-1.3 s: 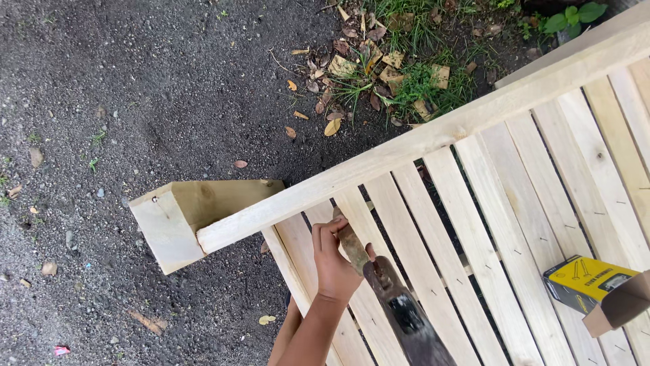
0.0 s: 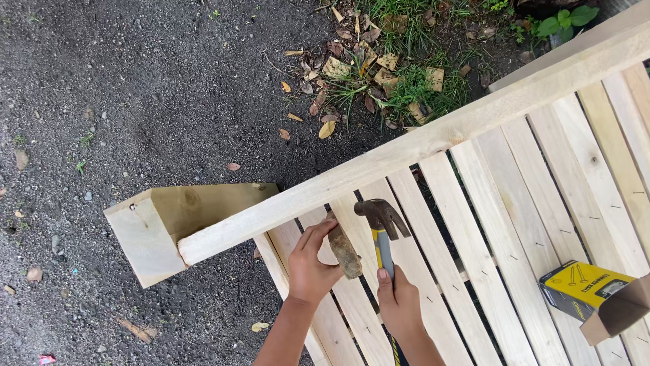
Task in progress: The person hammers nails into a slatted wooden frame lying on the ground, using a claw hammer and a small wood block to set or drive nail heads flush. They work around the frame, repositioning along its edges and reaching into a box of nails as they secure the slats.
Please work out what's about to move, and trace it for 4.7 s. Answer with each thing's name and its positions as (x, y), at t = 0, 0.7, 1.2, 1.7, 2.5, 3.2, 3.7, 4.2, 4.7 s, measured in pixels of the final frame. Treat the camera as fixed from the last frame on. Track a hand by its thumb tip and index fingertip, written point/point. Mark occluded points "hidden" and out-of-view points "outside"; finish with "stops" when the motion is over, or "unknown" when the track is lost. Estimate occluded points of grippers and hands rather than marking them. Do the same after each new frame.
claw hammer with yellow and black handle: (387, 269) (386, 263) (385, 260) (374, 259) (362, 251) (391, 282) outside outside outside
small wood block: (343, 249) (342, 267) (284, 292) (293, 276) (296, 273) (303, 270) (310, 286) (314, 280) (324, 316)
left hand: (351, 256)/(335, 222) (349, 277)/(335, 244) (310, 297)/(272, 272) (321, 279)/(289, 261) (319, 276)/(287, 258) (308, 254)/(288, 250) (340, 262)/(308, 243) (340, 268)/(318, 238) (336, 282)/(322, 261)
right hand: (382, 270)/(381, 285) (381, 254)/(378, 270) (379, 253)/(381, 268) (366, 239)/(367, 253) (352, 229)/(355, 244) (393, 259)/(382, 277) outside outside outside

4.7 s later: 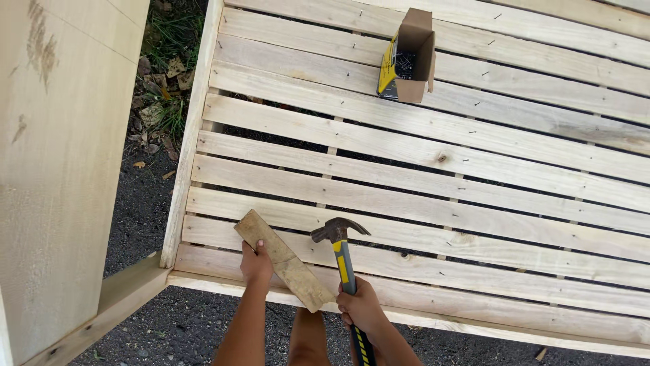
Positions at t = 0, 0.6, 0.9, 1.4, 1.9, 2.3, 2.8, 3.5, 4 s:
claw hammer with yellow and black handle: (349, 288) (361, 278) (363, 281) (360, 285) (365, 257) (341, 194) (320, 185) (297, 191) (399, 191)
small wood block: (284, 261) (279, 257) (286, 263) (276, 264) (275, 187) (265, 147) (199, 128) (231, 143) (276, 90)
left hand: (262, 234)/(247, 233) (251, 244)/(238, 245) (261, 246)/(250, 250) (250, 234)/(229, 250) (294, 194)/(267, 171) (282, 159)/(256, 131) (222, 133)/(187, 108) (253, 147)/(216, 126) (293, 119)/(308, 84)
right hand: (338, 299)/(342, 293) (353, 272)/(353, 281) (354, 271)/(355, 277) (351, 275)/(353, 282) (350, 260)/(354, 257) (325, 207)/(330, 198) (304, 198)/(309, 183) (280, 196)/(299, 200) (358, 199)/(367, 204)

